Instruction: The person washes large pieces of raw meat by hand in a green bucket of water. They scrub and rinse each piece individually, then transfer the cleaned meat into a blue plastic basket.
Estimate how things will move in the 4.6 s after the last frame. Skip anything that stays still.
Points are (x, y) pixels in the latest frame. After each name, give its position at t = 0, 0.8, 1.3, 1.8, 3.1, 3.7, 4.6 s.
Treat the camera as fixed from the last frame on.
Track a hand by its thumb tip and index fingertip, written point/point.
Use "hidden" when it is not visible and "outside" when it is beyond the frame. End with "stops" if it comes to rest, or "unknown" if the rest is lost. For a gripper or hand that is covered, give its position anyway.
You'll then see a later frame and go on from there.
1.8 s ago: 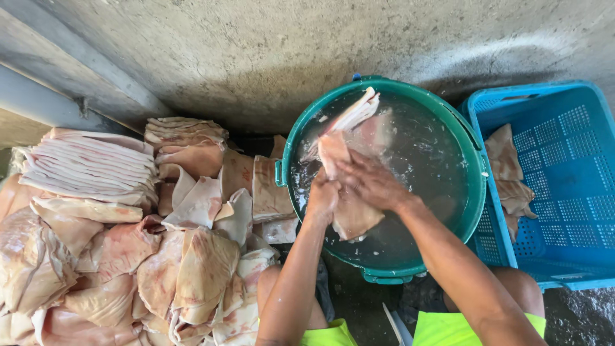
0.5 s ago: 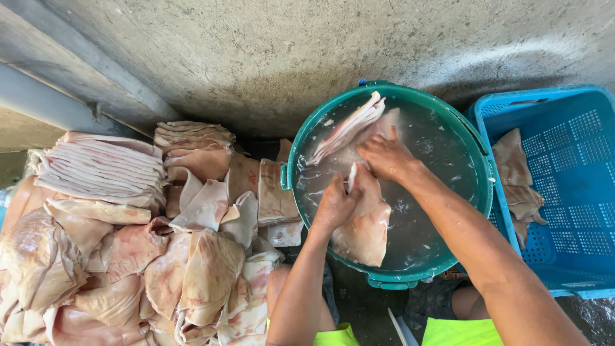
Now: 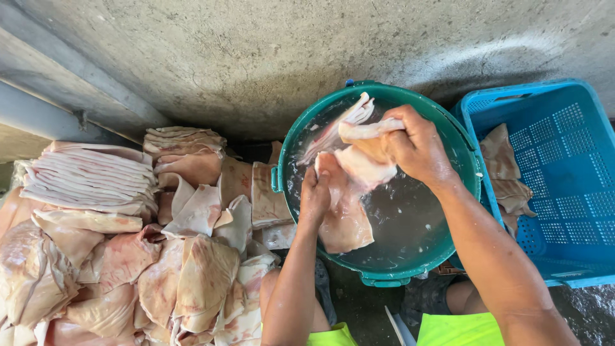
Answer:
pinkish pork skin piece: (342, 213) (347, 232) (347, 232) (347, 232) (347, 232) (347, 232) (381, 182)
folded pale pork skin piece: (367, 152) (348, 177) (340, 162) (346, 185) (319, 161) (327, 161) (321, 161)
small pork skin piece: hidden hidden hidden (402, 172) (379, 152) (381, 208) (381, 208)
left hand: (325, 172)/(325, 164) (349, 170)/(348, 166) (333, 158)/(335, 153) (335, 161)/(337, 161) (306, 158)/(311, 154) (324, 160)/(313, 153) (320, 171)/(304, 148)
right hand: (393, 130)/(388, 124) (356, 166)/(371, 137) (374, 196)/(391, 171) (385, 185)/(386, 159) (377, 150)/(386, 142) (356, 195)/(369, 187) (397, 178)/(397, 145)

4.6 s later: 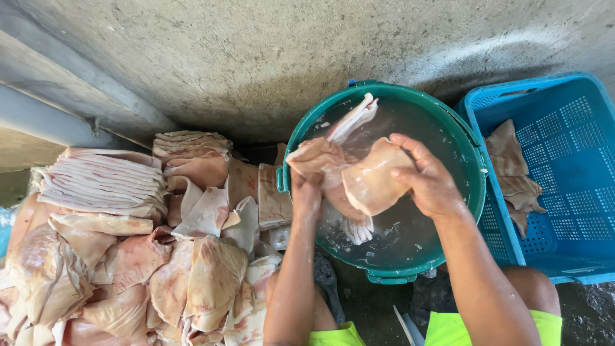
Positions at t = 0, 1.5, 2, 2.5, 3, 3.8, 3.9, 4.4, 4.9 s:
pinkish pork skin piece: (377, 179) (343, 183) (341, 178) (336, 179) (350, 180) (342, 179) (343, 179) (329, 159) (359, 163)
folded pale pork skin piece: (320, 161) (323, 161) (324, 160) (316, 172) (320, 162) (320, 166) (323, 164) (317, 158) (334, 160)
small pork skin piece: (381, 206) (381, 206) (381, 206) (391, 215) (399, 224) (375, 204) (375, 204) (358, 198) (365, 184)
left hand: (319, 171)/(303, 149) (330, 165)/(327, 154) (324, 162)/(329, 155) (301, 160)/(320, 161) (341, 172)/(328, 154) (340, 172)/(332, 161) (339, 175)/(330, 160) (332, 171)/(327, 166) (349, 184)/(341, 153)
right hand: (396, 175)/(395, 142) (343, 144)/(341, 143) (361, 161)/(358, 142) (359, 181)/(345, 162) (385, 205)/(390, 195) (360, 201)/(372, 161) (359, 198)/(368, 162) (342, 179)/(344, 165) (365, 178)/(357, 143)

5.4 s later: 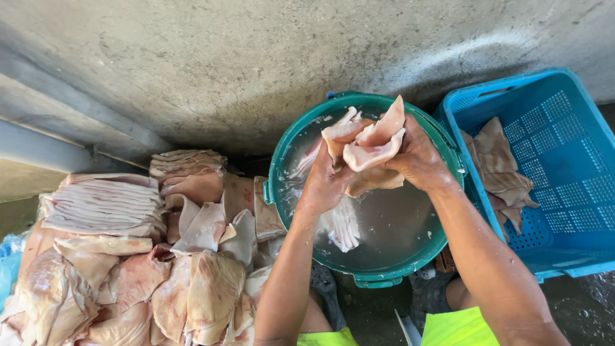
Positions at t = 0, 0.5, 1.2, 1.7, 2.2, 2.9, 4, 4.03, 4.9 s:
pinkish pork skin piece: (373, 139) (399, 141) (454, 142) (561, 196) (520, 229) (504, 221) (517, 210) stops
folded pale pork skin piece: (346, 136) (370, 139) (426, 132) (544, 182) (512, 209) (500, 213) (507, 205) stops
small pork skin piece: (373, 161) (397, 165) (453, 161) (565, 208) (529, 244) (509, 237) (527, 222) stops
left hand: (362, 164)/(352, 122) (385, 162)/(375, 126) (440, 158)/(438, 120) (541, 207)/(554, 171) (511, 231)/(511, 224) (503, 234)/(495, 223) (387, 170)/(390, 145) (378, 173)/(379, 150) (323, 199)/(323, 182)
right hand: (372, 154)/(380, 117) (399, 156)/(399, 129) (448, 152)/(460, 121) (568, 203)/(590, 185) (529, 221)/(533, 209) (528, 225)/(531, 225) (401, 163)/(403, 149) (393, 165)/(395, 152) (344, 241)/(340, 198)

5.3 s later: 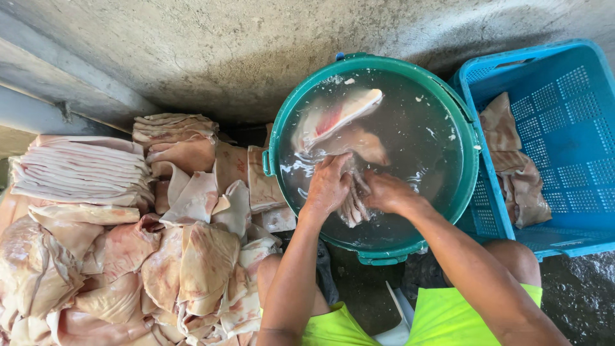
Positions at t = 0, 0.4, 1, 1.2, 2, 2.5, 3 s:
large square pork skin slab: (363, 190) (398, 160) (389, 153) (393, 162) (339, 148) (347, 139) (350, 122)
left hand: (346, 177)/(350, 156) (374, 214)/(367, 190) (349, 143)/(329, 122) (355, 152)/(327, 119) (305, 148)/(306, 137) (298, 143)/(303, 136) (311, 139)/(306, 128)
right hand: (365, 203)/(369, 181) (401, 154)/(402, 153) (420, 139)/(404, 135) (416, 150)/(400, 151) (331, 139)/(334, 115) (308, 174)/(299, 145) (377, 102)/(377, 90)

